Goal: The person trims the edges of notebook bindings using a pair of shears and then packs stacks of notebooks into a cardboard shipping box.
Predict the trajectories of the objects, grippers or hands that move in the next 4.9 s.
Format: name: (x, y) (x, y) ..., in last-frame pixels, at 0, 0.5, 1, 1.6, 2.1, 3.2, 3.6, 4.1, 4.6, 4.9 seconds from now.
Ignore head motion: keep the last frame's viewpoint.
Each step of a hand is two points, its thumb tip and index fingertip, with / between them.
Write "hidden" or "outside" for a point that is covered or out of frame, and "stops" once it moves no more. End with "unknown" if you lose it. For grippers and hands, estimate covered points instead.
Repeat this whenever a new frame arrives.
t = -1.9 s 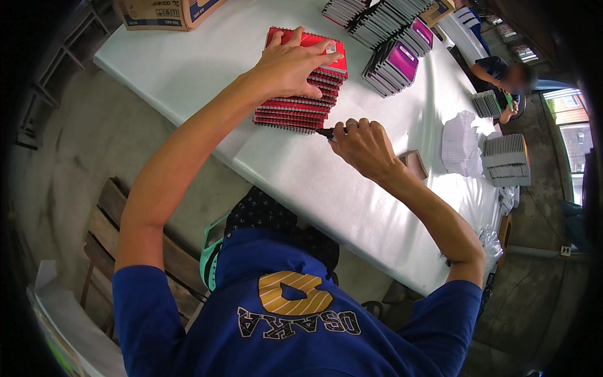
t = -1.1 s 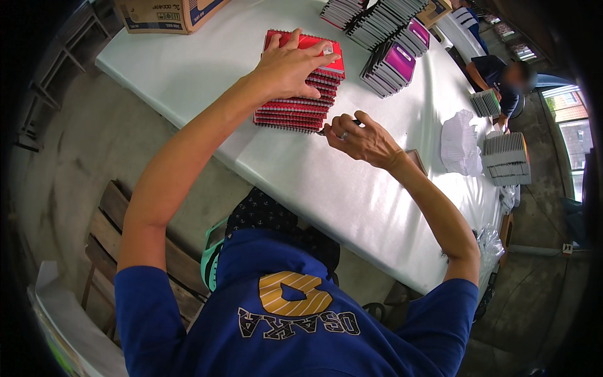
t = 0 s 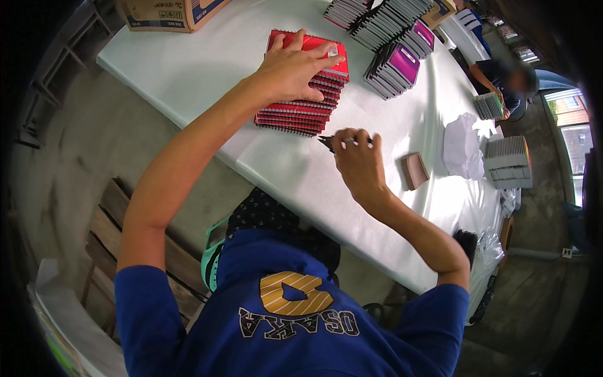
blue-handled cutting pliers: (337, 142) (366, 172) stops
stack of red spiral notebooks: (301, 89) (301, 89) (302, 88) (334, 95) (322, 90) (290, 86) (301, 97) (295, 85) (283, 49) (271, 39)
left hand: (315, 95)/(340, 58) (317, 100)/(342, 54) (264, 99)/(270, 115) (303, 49)/(285, 74) (308, 51)/(310, 79) (285, 62)/(278, 77) (258, 31)/(248, 37) (324, 23)/(319, 64) (296, 12)/(290, 28) (278, 3)/(275, 26)
right hand: (349, 160)/(348, 139) (358, 26)/(337, 41) (328, 58)/(311, 69) (399, 87)/(354, 85) (377, 82)/(335, 94) (303, 54)/(290, 70) (293, 53)/(293, 69) (322, 111)/(300, 109) (326, 54)/(291, 62) (319, 43)/(285, 54)

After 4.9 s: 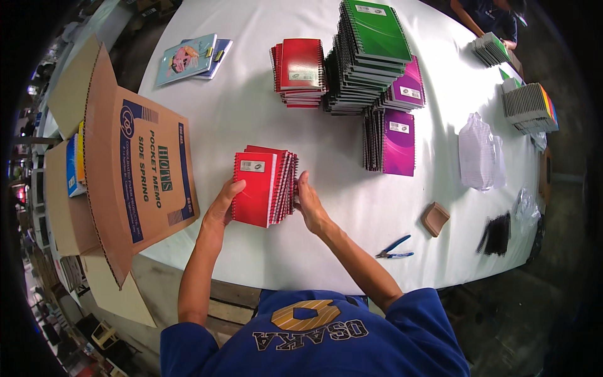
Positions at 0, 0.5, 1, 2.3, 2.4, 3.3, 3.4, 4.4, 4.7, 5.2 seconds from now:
stack of red spiral notebooks: (264, 187) (255, 181) (252, 181) (278, 35) (280, 34) (315, 36) (305, 28) stops
left hand: (245, 182)/(256, 171) (226, 176)/(238, 171) (220, 178)/(235, 172) (252, 20)/(271, 27) (259, 18)/(276, 28) (278, 11)/(300, 25) (269, 11)/(287, 25) (277, 39)/(295, 47) (275, 32)/(290, 35) outside/(267, 4)
right hand: (307, 169)/(283, 181) (302, 170)/(282, 185) (295, 171)/(280, 182) (320, 21)/(304, 39) (328, 22)/(313, 41) (417, 26)/(389, 28) (424, 28)/(395, 30) (408, 58)/(403, 62) (405, 58)/(401, 62) (412, 34)/(394, 29)

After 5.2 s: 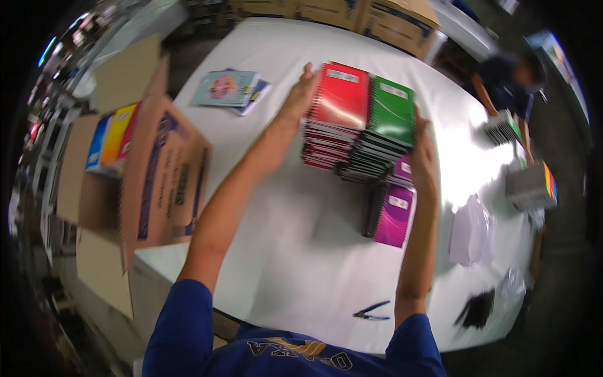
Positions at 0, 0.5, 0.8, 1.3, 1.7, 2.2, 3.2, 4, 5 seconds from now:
left hand: (325, 67)/(319, 66) (187, 335)/(182, 345) (85, 218)/(75, 194) (169, 153)/(157, 115) (169, 148)/(159, 116) (171, 154)/(160, 113) (156, 150)/(158, 133) (152, 146)/(154, 130) (157, 152)/(162, 136)
right hand: (432, 123)/(419, 114) (342, 39)/(320, 28) (96, 138)/(100, 127) (162, 116)/(173, 113) (171, 118)/(175, 111) (156, 93)/(188, 104) stops

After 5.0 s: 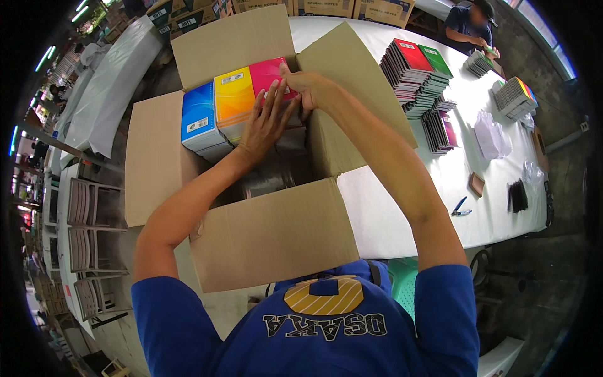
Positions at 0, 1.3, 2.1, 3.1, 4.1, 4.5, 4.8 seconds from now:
stack of pink unbound notebooks: (273, 83) (268, 82) (280, 78) (424, 213) (438, 178) (429, 191) (425, 191)
left hand: (280, 115)/(299, 92) (266, 92)/(263, 68) (233, 67)/(234, 61) (364, 222)/(391, 234) (410, 181)/(399, 176) (398, 195)/(387, 198) (421, 183)/(418, 193)
right hand: (275, 61)/(286, 78) (296, 71)/(279, 79) (294, 69)/(302, 77) (470, 203)/(441, 189) (423, 196)/(436, 178) (447, 187)/(448, 184) (448, 177)/(424, 187)

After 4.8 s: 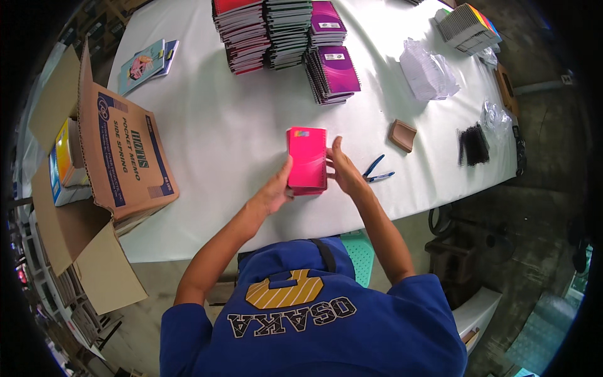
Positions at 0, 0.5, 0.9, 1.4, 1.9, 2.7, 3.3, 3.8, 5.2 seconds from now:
stack of pink unbound notebooks: (307, 160) (350, 145) stops
stack of pink unbound notebooks: (104, 145) (104, 145) (104, 145) (104, 145) (152, 102) (138, 105) (136, 116) (133, 112) (136, 122)
left hand: (291, 154)/(304, 161) (374, 154)/(375, 149) (305, 304)/(325, 235) (99, 251)/(84, 231) (113, 258)/(99, 240) stops
right hand: (341, 137)/(317, 149) (333, 125)/(351, 134) (258, 82)/(235, 61) (79, 146)/(103, 138) (154, 91)/(165, 97) (136, 93)/(162, 119) (136, 110)/(146, 105) (123, 101)/(143, 100) (131, 113)/(151, 121)

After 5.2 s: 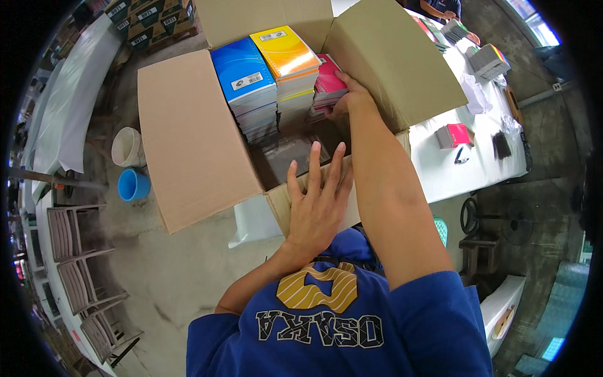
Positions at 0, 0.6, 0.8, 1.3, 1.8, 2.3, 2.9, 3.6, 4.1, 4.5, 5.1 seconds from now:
stack of pink unbound notebooks: (328, 79) (319, 72) (320, 65) (363, 26) (448, 124) (432, 151) (406, 145) (413, 148) (433, 134) (440, 136) (440, 136)
left hand: (339, 192)/(349, 162) (338, 194)/(347, 164) (337, 194)/(346, 164) (346, 193)/(337, 140) (381, 123)/(424, 129) (402, 138)/(413, 141) (392, 142)/(382, 126) (402, 140)/(389, 143) (426, 133)/(413, 128) (477, 231)/(488, 199) (316, 235)/(327, 197)
right hand: (335, 68)/(335, 85) (320, 64)/(323, 75) (325, 52)/(327, 60) (403, 28)/(393, 35) (454, 166)/(473, 106) (446, 170)/(450, 171) (421, 164)/(417, 159) (465, 133)/(469, 127) (455, 136)/(452, 130) (511, 87)/(497, 71) (320, 90)/(323, 104)

